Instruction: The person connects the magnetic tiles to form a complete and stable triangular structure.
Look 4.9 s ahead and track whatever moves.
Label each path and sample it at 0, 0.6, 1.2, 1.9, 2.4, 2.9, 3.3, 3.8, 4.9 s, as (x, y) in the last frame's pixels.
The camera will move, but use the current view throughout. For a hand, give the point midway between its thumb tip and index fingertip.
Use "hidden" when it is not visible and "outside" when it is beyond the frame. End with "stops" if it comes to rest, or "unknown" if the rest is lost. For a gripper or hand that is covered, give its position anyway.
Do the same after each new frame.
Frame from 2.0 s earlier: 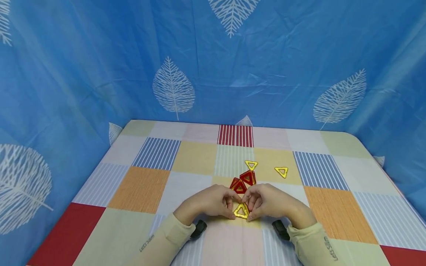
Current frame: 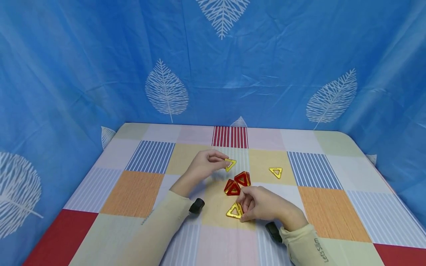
yellow triangular magnetic tile: (230, 164) (233, 202) hidden hidden hidden hidden hidden hidden hidden
yellow triangular magnetic tile: (276, 172) (276, 172) (276, 172) (276, 172) (276, 172) (276, 172) (273, 171) (264, 173) (235, 207)
left hand: (231, 163) (234, 205) (236, 207) (229, 209) (229, 211) (230, 211) (231, 210) (230, 209) (229, 207)
right hand: (241, 214) (240, 211) (239, 210) (243, 209) (270, 178) (281, 169) (280, 172) (270, 172) (239, 208)

